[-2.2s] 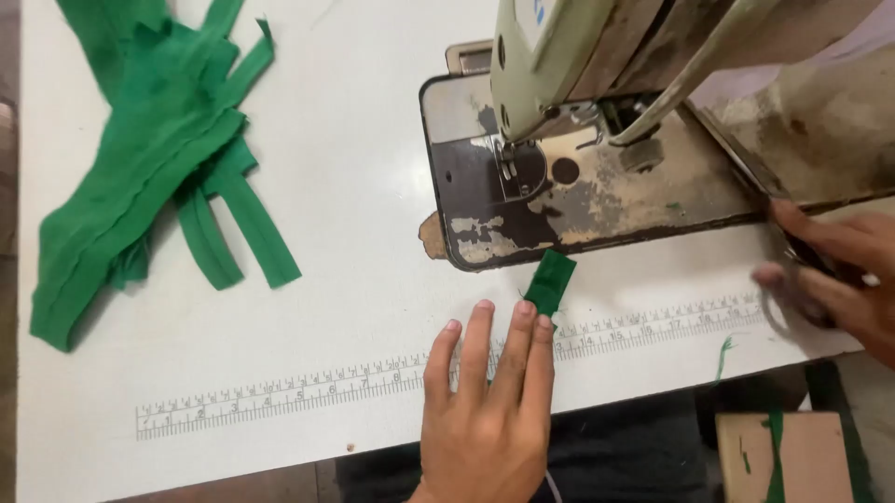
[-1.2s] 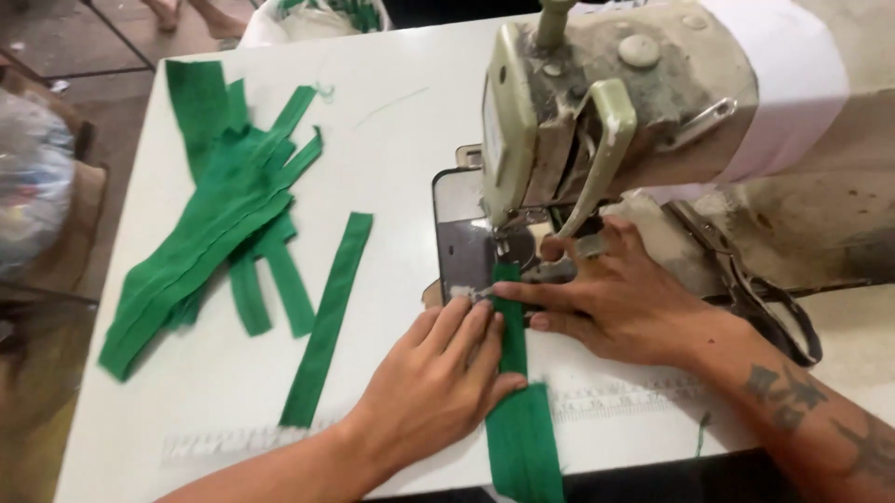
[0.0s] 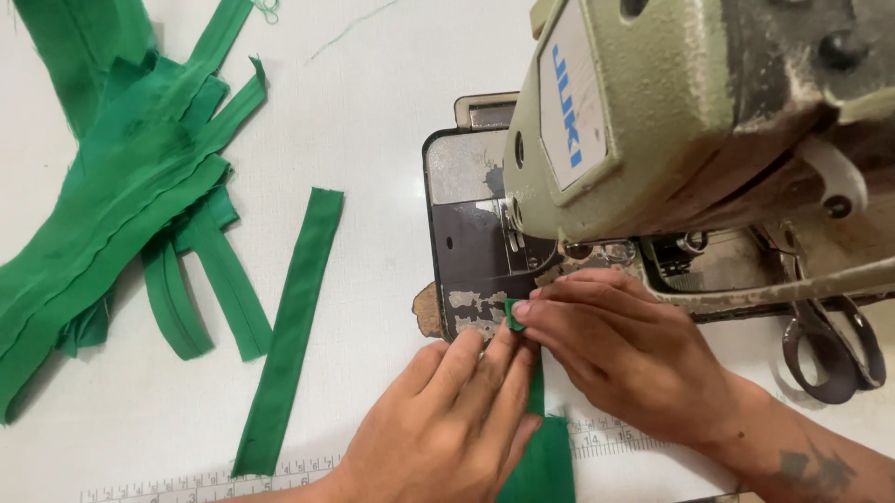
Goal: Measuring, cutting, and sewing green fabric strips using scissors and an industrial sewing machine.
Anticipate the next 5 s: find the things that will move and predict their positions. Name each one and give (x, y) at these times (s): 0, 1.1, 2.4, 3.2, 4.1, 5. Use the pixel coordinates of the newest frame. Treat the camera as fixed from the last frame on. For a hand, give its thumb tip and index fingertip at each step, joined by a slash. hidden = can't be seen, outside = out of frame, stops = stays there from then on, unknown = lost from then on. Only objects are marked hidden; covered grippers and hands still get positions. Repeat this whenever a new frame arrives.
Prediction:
wide green fabric piece with narrow tail: (543, 454) (531, 453) (530, 457) (532, 469) (523, 440) (530, 449)
left hand: (545, 417)/(530, 345) (516, 328)/(504, 318) (517, 302)/(504, 299) (509, 329)/(502, 329) (521, 312)/(501, 292) (521, 283)/(500, 295)
right hand: (542, 332)/(529, 315) (535, 338)/(530, 303) (536, 315)/(540, 296) (547, 320)/(541, 328) (531, 301)/(528, 287) (532, 308)/(540, 273)

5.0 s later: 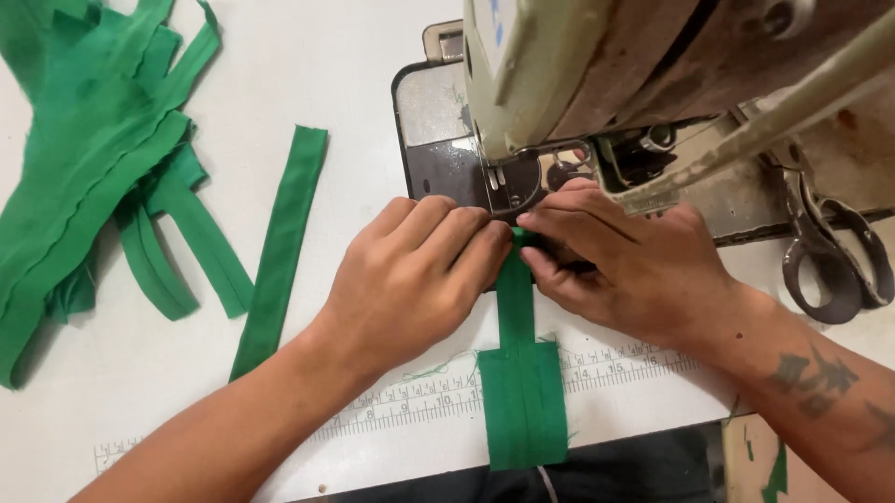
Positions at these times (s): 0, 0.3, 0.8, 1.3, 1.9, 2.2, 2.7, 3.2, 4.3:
wide green fabric piece with narrow tail: (523, 391) (528, 387) (532, 384) (367, 403) (303, 287) (301, 283) (301, 283) (303, 281) (301, 252)
left hand: (505, 225)/(485, 240) (487, 229)/(490, 235) (539, 307)/(481, 266) (428, 274)/(470, 218) (468, 294)/(503, 244) (466, 287)/(492, 250) (465, 288)/(492, 249) (477, 297)/(505, 250) (501, 283)/(494, 199)
right hand: (524, 254)/(528, 215) (520, 246)/(525, 240) (555, 257)/(529, 223) (518, 300)/(520, 254) (516, 307)/(515, 246) (516, 295)/(511, 239) (526, 295)/(508, 240) (538, 302)/(512, 240) (533, 252)/(519, 193)

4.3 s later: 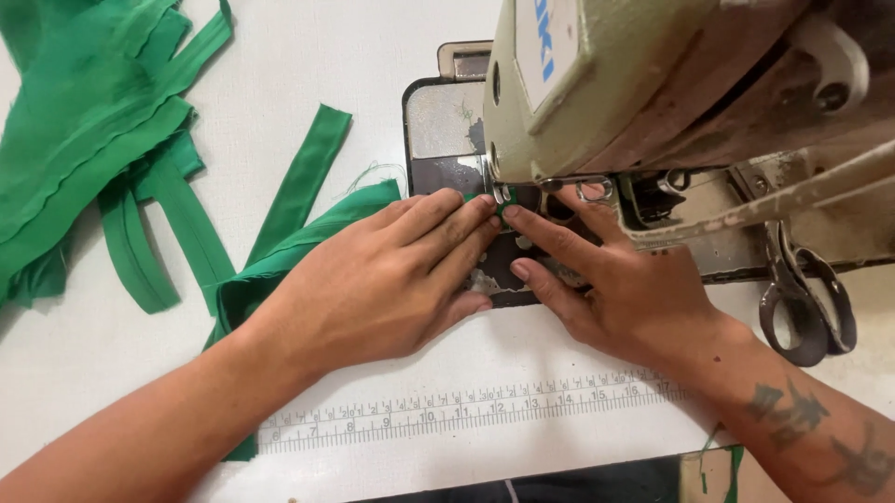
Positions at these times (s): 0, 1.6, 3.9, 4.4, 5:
wide green fabric piece with narrow tail: (294, 251) (258, 268) (275, 227) (289, 198) (181, 313)
left hand: (494, 301)/(494, 218) (485, 294)/(477, 209) (463, 150)/(474, 155) (452, 93)/(451, 113) (418, 352)/(417, 338)
right hand: (524, 272)/(516, 213) (709, 279)/(726, 236) unknown

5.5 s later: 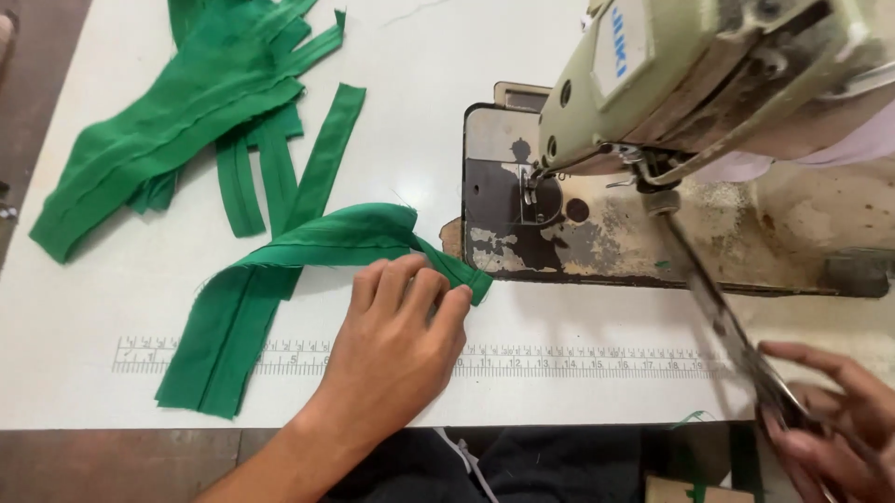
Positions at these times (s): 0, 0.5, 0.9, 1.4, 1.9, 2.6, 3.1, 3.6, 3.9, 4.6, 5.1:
large metal scissors: (748, 363) (649, 383) (656, 435) (702, 424) (674, 384) (614, 452) (616, 469) (684, 476) (670, 481) (633, 493) (632, 502)
wide green fabric piece with narrow tail: (308, 245) (300, 245) (282, 264) (303, 354) (286, 367) (287, 365) (295, 357) (269, 345) (264, 346) (300, 285) (303, 287)
left hand: (444, 303)/(455, 300) (441, 292)/(451, 281) (477, 254)/(502, 241) (446, 314)/(458, 327) (450, 309)/(447, 331) (460, 324)/(443, 321) (464, 301)/(465, 267) (420, 375)/(445, 357) (429, 353)/(421, 371) (434, 366)/(432, 376) (433, 361)/(443, 373)
right hand: (778, 432)/(767, 351) (784, 407)/(690, 394) (785, 483)/(679, 426) (824, 475)/(721, 428) (781, 460)/(704, 376) outside/(696, 498) outside/(699, 497) (781, 488)/(767, 499) unknown

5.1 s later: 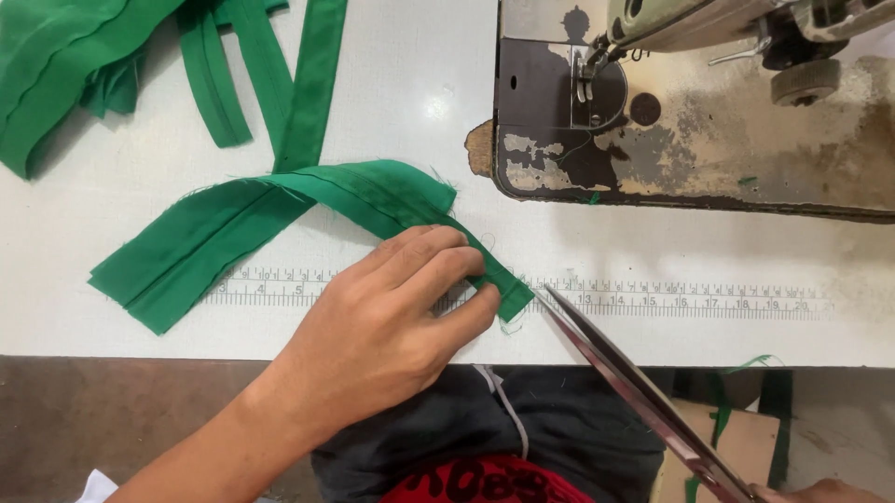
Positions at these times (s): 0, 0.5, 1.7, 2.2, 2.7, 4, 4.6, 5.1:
large metal scissors: (654, 417) (651, 423) (877, 233) stops
wide green fabric piece with narrow tail: (310, 193) (312, 195) hidden outside hidden hidden hidden hidden
narrow green fabric strip: (313, 77) (313, 77) hidden hidden (415, 293) (429, 382) (428, 366) (474, 355)
wide green fabric piece with narrow tail: (87, 49) (87, 49) (87, 49) (87, 49) (87, 49) (297, 281) (327, 277) (374, 270)

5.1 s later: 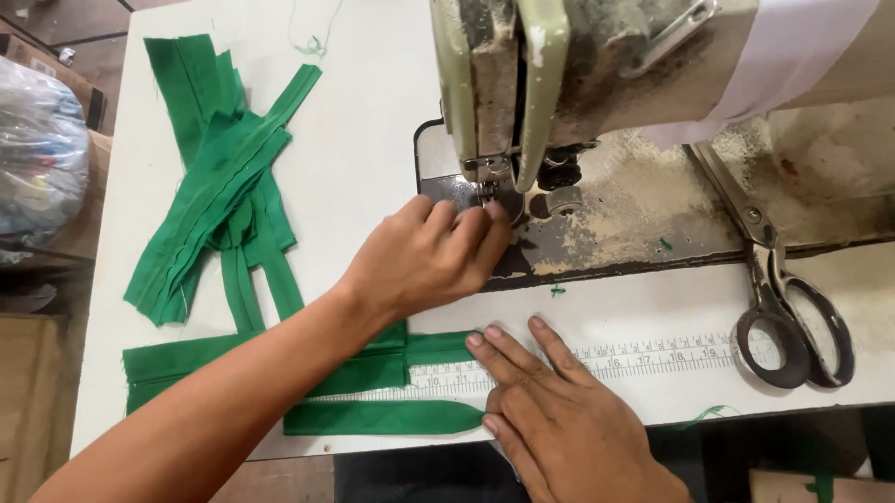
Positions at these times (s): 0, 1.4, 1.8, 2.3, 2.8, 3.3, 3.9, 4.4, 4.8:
narrow green fabric strip: (380, 418) (451, 421) (472, 422) (462, 425) (388, 355) (469, 269) (476, 264) (481, 260) (483, 259)
wide green fabric piece with narrow tail: (301, 363) (274, 365) (278, 371) (277, 365) (288, 361) (268, 326) (274, 297) (277, 288) (284, 301)
left hand: (494, 221)/(493, 200) (473, 407)/(475, 332) (456, 405)/(488, 322) (493, 406)/(468, 341) (459, 332)/(448, 323) (441, 290)/(454, 280) (438, 283)/(456, 269) (443, 271)/(457, 264) (443, 277)/(455, 256)
right hand: (482, 423)/(480, 391) (510, 449)/(501, 406) (513, 350)/(517, 303) (509, 329)/(511, 322) (497, 329)/(489, 309) (515, 281)/(487, 282) (494, 274)/(495, 255) (542, 257)/(495, 247) (570, 263)/(500, 253)

